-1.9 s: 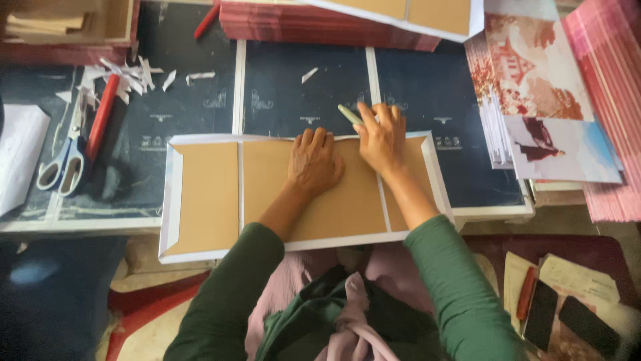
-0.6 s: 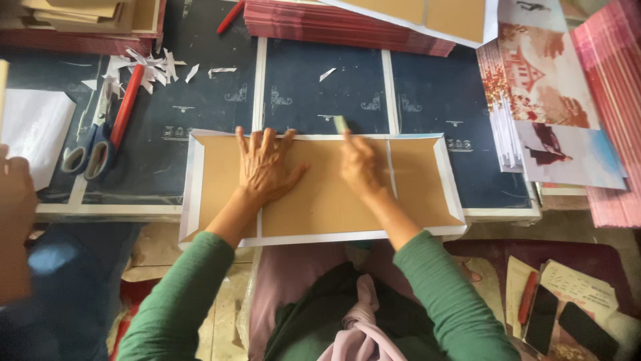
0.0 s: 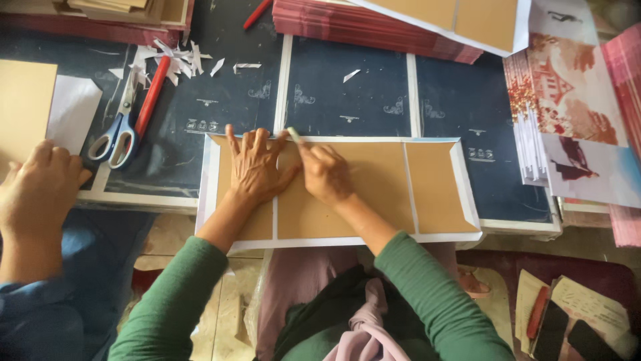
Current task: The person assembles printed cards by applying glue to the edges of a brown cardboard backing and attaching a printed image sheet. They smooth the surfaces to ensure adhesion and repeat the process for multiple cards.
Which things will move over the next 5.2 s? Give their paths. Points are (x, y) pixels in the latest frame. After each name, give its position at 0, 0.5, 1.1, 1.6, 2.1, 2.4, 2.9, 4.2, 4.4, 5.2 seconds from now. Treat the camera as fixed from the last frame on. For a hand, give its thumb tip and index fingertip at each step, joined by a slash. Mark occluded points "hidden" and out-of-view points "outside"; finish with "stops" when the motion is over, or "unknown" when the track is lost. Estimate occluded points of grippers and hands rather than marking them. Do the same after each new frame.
cardboard-backed trifold printed card: (339, 190) (340, 189) (334, 188) (335, 187) (345, 189) (343, 160) (368, 131) (355, 173) (351, 176) (339, 169)
pale green bone folder: (297, 139) (321, 125) (216, 139) (341, 126) (501, 145) (500, 142) (507, 144) (505, 144) (503, 160) (474, 160)
left hand: (298, 168)/(287, 136) (269, 172)/(247, 134) (209, 160)/(205, 137) (207, 159)/(193, 137) (371, 196)/(372, 132) (365, 150)/(356, 103) (401, 106)/(401, 91) (458, 236)/(455, 184) (455, 216)/(449, 177) (448, 183)/(437, 155)
right hand: (312, 158)/(302, 142) (325, 146)/(319, 129) (237, 155)/(224, 141) (354, 146)/(346, 129) (504, 159)/(505, 145) (501, 159)/(502, 143) (508, 161)/(509, 144) (502, 159)/(512, 146) (505, 177)/(511, 166) (480, 174)/(477, 160)

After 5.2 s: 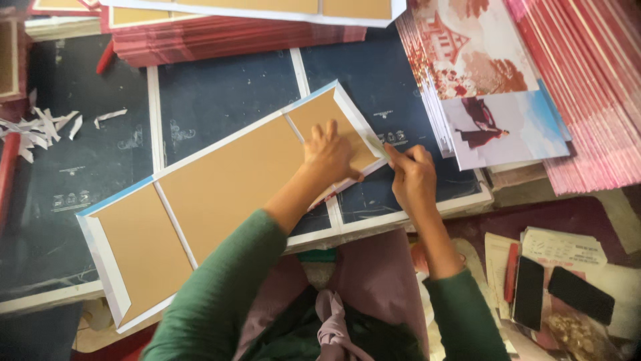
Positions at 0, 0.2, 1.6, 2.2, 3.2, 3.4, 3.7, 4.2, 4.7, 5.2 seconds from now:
cardboard-backed trifold printed card: (238, 201) (242, 194) (241, 189) (236, 190) (237, 170) (233, 171) (227, 174) (220, 174) (225, 169) (227, 183)
pale green bone folder: (383, 147) (381, 147) (351, 189) (266, 223) (278, 206) (238, 236) (264, 207) (234, 209) (193, 221) (119, 311)
left hand: (359, 182)/(343, 154) (330, 201)/(314, 172) (248, 255)/(235, 218) (246, 256)/(240, 209) (188, 276)/(184, 235) (188, 276)/(177, 239) (160, 292)/(149, 256) (141, 283)/(131, 250) (158, 269)/(132, 249) (10, 241)/(43, 224)
right hand: (392, 160)/(385, 147) (392, 161)/(386, 147) (368, 219)/(349, 190) (302, 238)/(294, 224) (292, 225)/(278, 209) (255, 247)/(239, 235) (279, 230)/(268, 215) (251, 225)/(240, 211) (213, 233)/(200, 220) (148, 282)/(146, 282)

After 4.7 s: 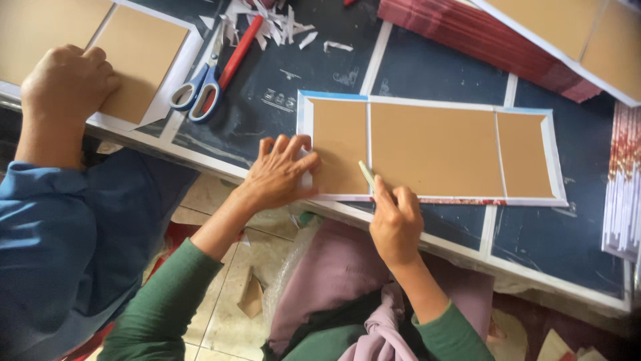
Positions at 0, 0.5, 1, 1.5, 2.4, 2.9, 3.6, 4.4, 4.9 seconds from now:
cardboard-backed trifold printed card: (434, 151) (426, 163) outside (446, 188) (442, 174) (448, 182) (464, 185) (462, 189) (440, 189)
pale green bone folder: (369, 176) (283, 217) hidden (593, 270) (509, 197) (505, 143) (398, 136) (395, 117) (572, 196)
left hand: (315, 198)/(308, 170) (245, 111)/(262, 110) (356, 110)/(353, 64) (425, 119)/(413, 102) (459, 221)/(463, 177) (440, 215)/(447, 171) (372, 167)/(363, 133) (364, 164)/(361, 135) (353, 153)/(354, 126)
right hand: (379, 196)/(378, 179) (313, 206)/(313, 205) outside (570, 260)/(555, 277) (509, 214)/(510, 193) (498, 158)/(503, 141) (390, 159)/(401, 134) (398, 145)/(408, 116) (567, 218)/(575, 194)

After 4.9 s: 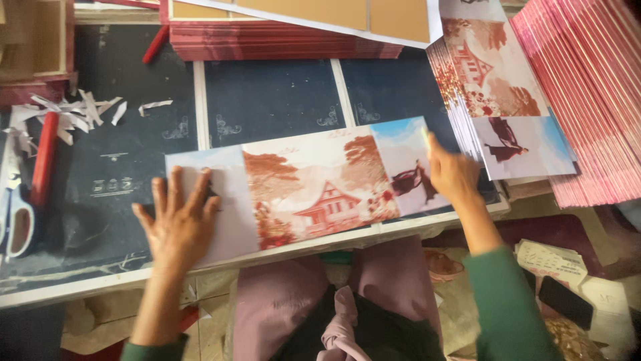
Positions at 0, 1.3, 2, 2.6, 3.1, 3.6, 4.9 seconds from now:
cardboard-backed trifold printed card: (316, 191) (356, 208) (529, 122) (506, 48) (493, 52) (505, 67) (505, 67)
cardboard-backed trifold printed card: (311, 8) (311, 8) (311, 8) (311, 8) (311, 8) outside (319, 113)
pale green bone folder: (428, 138) (554, 270) (594, 254) (546, 146) (499, 86) (406, 56) (478, 231)
left hand: (217, 200)/(207, 174) (122, 202)/(126, 180) (142, 205)/(141, 184) (167, 199)/(162, 180) unknown
right hand: (434, 158)/(429, 136) (515, 249)/(522, 251) (569, 229)/(565, 238) (540, 138)/(532, 155) (506, 86)/(510, 86) (418, 52)/(422, 45) (477, 240)/(477, 234)

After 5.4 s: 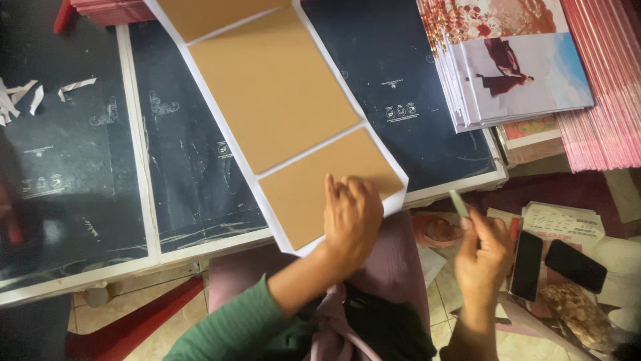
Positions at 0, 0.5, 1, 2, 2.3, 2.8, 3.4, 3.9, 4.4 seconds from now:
cardboard-backed trifold printed card: (272, 92) (297, 123) (295, 121) (299, 123) (308, 135) (339, 160) (350, 166) (365, 122) (266, 109)
pale green bone folder: (462, 208) (397, 183) (365, 205) (363, 238) (372, 230) (429, 246) (450, 262) (545, 68) outside
left hand: (357, 192)/(359, 191) (367, 207)/(353, 171) (343, 232)/(341, 182) (277, 107)/(288, 108) (293, 105)/(300, 106) (332, 129)/(343, 123) (317, 109)/(319, 103) (181, 188)/(180, 173) (295, 244)/(303, 232)
right hand: (467, 220)/(467, 209) (412, 200)/(402, 185) (381, 226)/(366, 210) (337, 240)/(331, 245) (345, 233)/(347, 242) (396, 247)/(408, 270) (416, 257)/(432, 286) (532, 82)/(547, 71) outside

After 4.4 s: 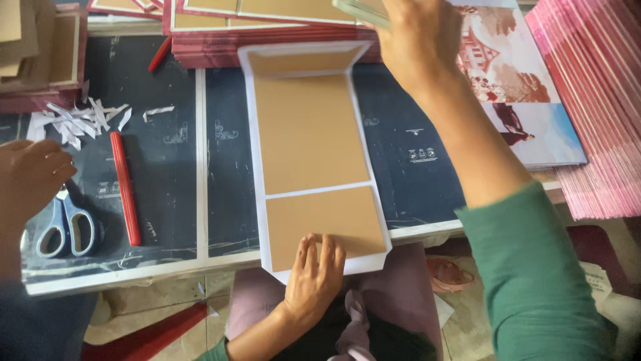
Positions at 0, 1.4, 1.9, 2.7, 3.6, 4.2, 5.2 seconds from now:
cardboard-backed trifold printed card: (312, 138) (329, 152) (328, 156) (330, 154) (311, 199) (308, 199) (295, 227)
pale green bone folder: (363, 13) (409, 213) (420, 211) (417, 205) (465, 188) (444, 162) (437, 149)
left hand: (327, 255)/(333, 245) (377, 255)/(376, 208) (374, 263)/(372, 208) (339, 161)/(333, 135) (179, 171)/(160, 153) (204, 173)/(171, 140) (401, 176)/(396, 153)
right hand: (375, 16)/(382, 2) (426, 231)/(412, 216) (431, 227)/(424, 210) (422, 220)/(422, 204) (448, 196)/(458, 180) (436, 178)/(441, 162) (419, 174)/(425, 148)

